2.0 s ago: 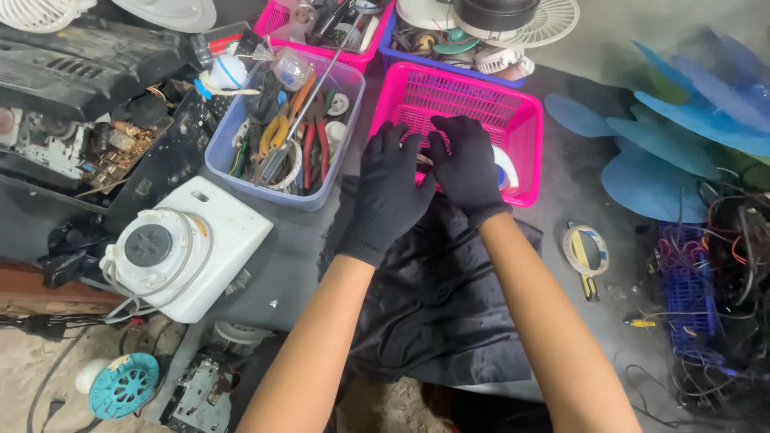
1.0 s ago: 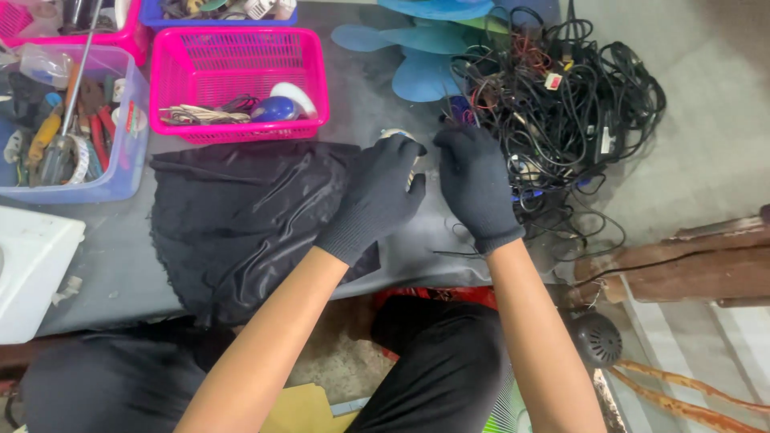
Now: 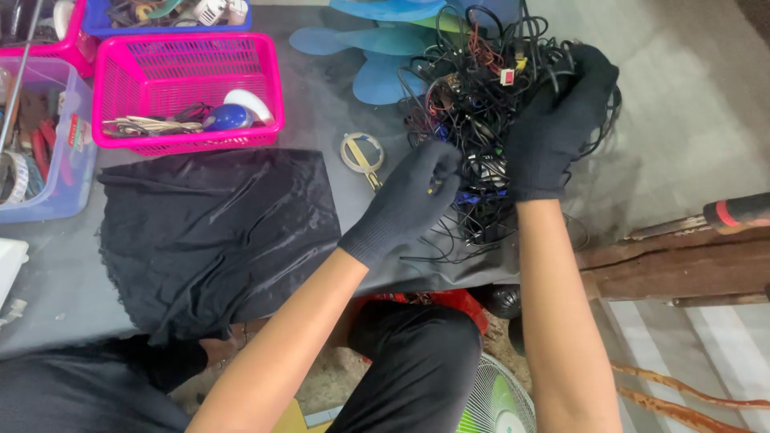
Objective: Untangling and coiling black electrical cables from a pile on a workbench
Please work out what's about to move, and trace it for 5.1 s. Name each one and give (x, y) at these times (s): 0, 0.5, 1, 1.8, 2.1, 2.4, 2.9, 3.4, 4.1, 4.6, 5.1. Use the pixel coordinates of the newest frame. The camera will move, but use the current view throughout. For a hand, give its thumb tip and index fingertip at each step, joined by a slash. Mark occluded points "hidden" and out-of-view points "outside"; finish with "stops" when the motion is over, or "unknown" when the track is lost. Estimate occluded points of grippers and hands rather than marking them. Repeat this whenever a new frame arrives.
black microphone cable with metal plugs: hidden (442, 118) (454, 108) (438, 111) (440, 107) (433, 98) (400, 83) (379, 63) (407, 75) (354, 62) (337, 77)
left hand: (454, 178)/(457, 166) (449, 105)/(447, 94) (475, 112)/(481, 102) (466, 92)/(475, 87) (467, 92)/(476, 76) (470, 105)/(488, 79) (407, 75)/(430, 80) (390, 52)/(413, 64) (411, 88)/(413, 81) (371, 68)/(358, 65) (346, 91)/(324, 99)
right hand: (554, 95)/(571, 51) (439, 155)/(442, 93) (561, 94)/(579, 78) (467, 119)/(461, 109) (486, 119)/(496, 70) (469, 110)/(485, 74) (488, 105)/(513, 68) (509, 124)/(503, 110) (399, 131)/(419, 96) (396, 181)/(402, 142) (365, 157)/(387, 129)

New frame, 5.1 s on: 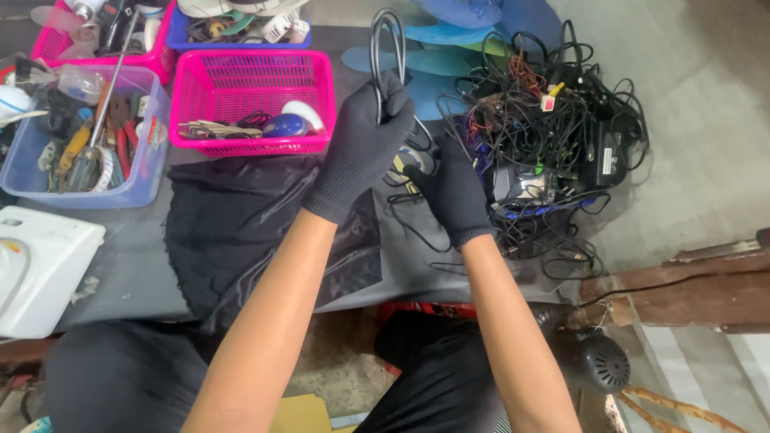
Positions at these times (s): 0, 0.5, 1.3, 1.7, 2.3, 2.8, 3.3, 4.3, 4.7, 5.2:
black microphone cable with metal plugs: (392, 96) (365, 115) (299, 136) (369, 156) (368, 163) (355, 168) (245, 155) (232, 170) (226, 176) (274, 185)
left hand: (405, 108)/(387, 115) (390, 138)/(365, 130) (339, 158)/(325, 138) (373, 177)/(367, 165) (381, 189)/(371, 184) (374, 184)/(367, 181) (261, 170)/(262, 170) (232, 188)/(227, 192) (215, 178)/(212, 190) (255, 181)/(231, 197)
right hand: (407, 169)/(429, 144) (418, 124)/(410, 129) (378, 150)/(370, 133) (405, 196)/(429, 204) (420, 193)/(430, 181) (361, 197)/(357, 172) (264, 201)/(264, 158) (269, 158)/(276, 166) (302, 137)/(302, 145) (312, 139)/(312, 146)

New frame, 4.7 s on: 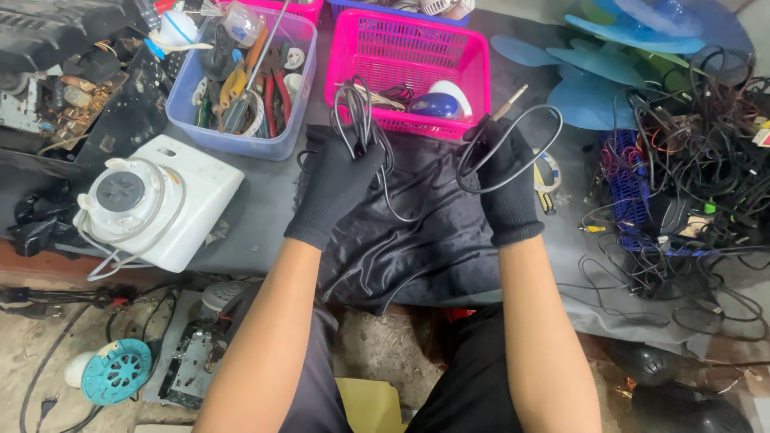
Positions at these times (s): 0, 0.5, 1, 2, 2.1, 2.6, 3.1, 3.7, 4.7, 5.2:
black microphone cable with metal plugs: (391, 150) (439, 170) (428, 175) (416, 165) (413, 164) (415, 163) (421, 165) (426, 162) (396, 151) (399, 154)
left hand: (381, 151)/(372, 162) (420, 161)/(385, 173) (452, 169)/(455, 148) (392, 131)/(400, 117) (379, 129)/(387, 116) (401, 127)/(378, 99) (453, 174)/(419, 111) (457, 179)/(450, 135) (383, 102)/(408, 120) (378, 112)/(377, 105)
right hand: (487, 124)/(477, 132) (501, 129)/(492, 136) (494, 130)/(484, 133) (484, 137)/(490, 129) (491, 138)/(497, 129) (486, 148)/(496, 122) (466, 143)/(465, 141) (505, 133)/(497, 126) (442, 167)/(445, 163) (453, 164)/(448, 172)

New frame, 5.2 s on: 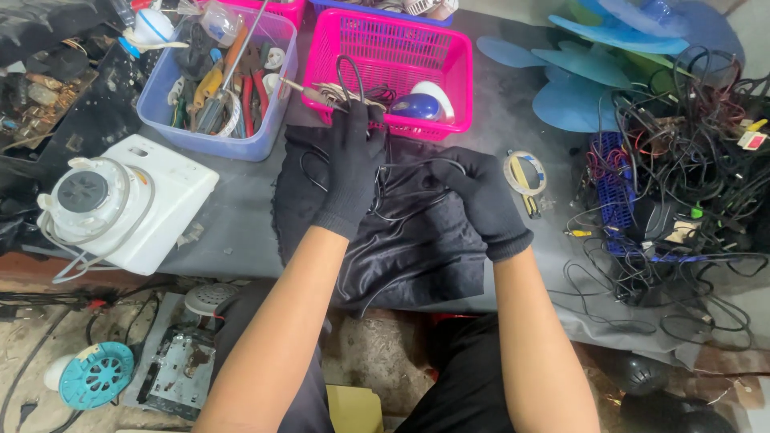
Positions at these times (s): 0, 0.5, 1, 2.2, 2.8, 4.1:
black microphone cable with metal plugs: (375, 154) (383, 154) (398, 154) (395, 152) (395, 153) (360, 147)
left hand: (357, 111)/(355, 104) (398, 130)/(399, 105) (450, 172)/(434, 159) (410, 127)/(419, 141) (438, 148)/(437, 138) (365, 102)/(381, 120)
right hand: (428, 164)/(423, 172) (445, 152)/(437, 170) (433, 151)/(432, 175) (416, 160)/(413, 163) (452, 131)/(444, 155) (386, 175)/(396, 152)

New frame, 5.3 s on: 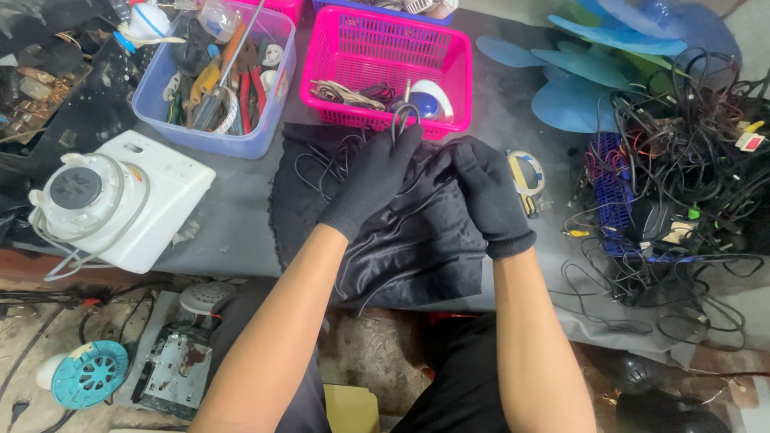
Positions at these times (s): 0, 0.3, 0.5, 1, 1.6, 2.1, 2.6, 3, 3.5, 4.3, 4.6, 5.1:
black microphone cable with metal plugs: (379, 154) (388, 158) (393, 158) (397, 160) (398, 165) (399, 166) (396, 166) (398, 157) (402, 161) (396, 154) stops
left hand: (423, 130)/(410, 160) (423, 130)/(408, 157) (430, 146)/(420, 168) (439, 140)/(424, 168) (452, 177)/(436, 165) (448, 169)/(436, 173) (437, 138)/(433, 165) (431, 146)/(422, 162) (444, 156)/(423, 168) (432, 136)/(419, 159) (429, 137)/(419, 164) (442, 159)/(433, 172)
right hand: (445, 140)/(430, 163) (423, 168)/(414, 191) (430, 159)/(419, 176) (449, 137)/(446, 168) (434, 147)/(440, 149) (435, 137)/(462, 125) (449, 132)/(444, 150) (434, 130)/(439, 130) (445, 138)/(447, 127) (443, 133)/(435, 147) (441, 138)/(440, 149) (442, 137)/(443, 152)

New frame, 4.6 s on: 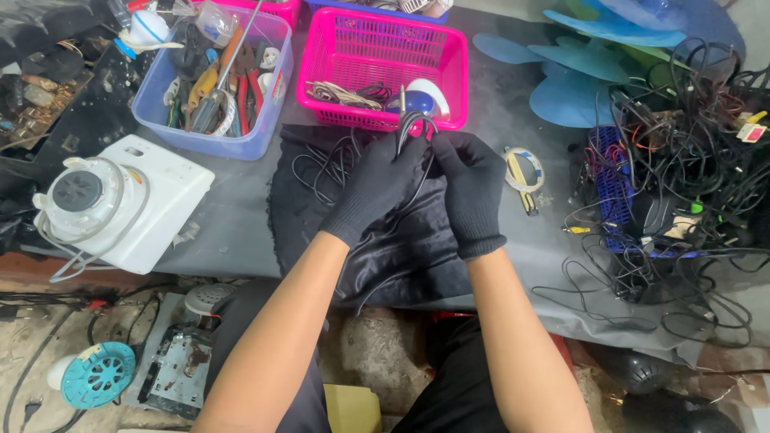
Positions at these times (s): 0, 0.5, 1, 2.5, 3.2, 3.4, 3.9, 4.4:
black microphone cable with metal plugs: (391, 154) (391, 155) (388, 152) (425, 164) (436, 156) (458, 157) (454, 161) (407, 158)
left hand: (424, 134)/(415, 161) (438, 156)/(430, 169) (422, 139)/(420, 150) (452, 190)/(438, 175) (442, 195)/(428, 179) (450, 192)/(438, 171) (418, 167)/(403, 167) (404, 152)/(410, 157)
right hand: (436, 135)/(435, 147) (437, 135)/(438, 149) (424, 134)/(427, 123) (469, 119)/(450, 133) (467, 123)/(454, 133) (499, 114)/(477, 125) (510, 109)/(484, 129) (433, 121)/(425, 148)

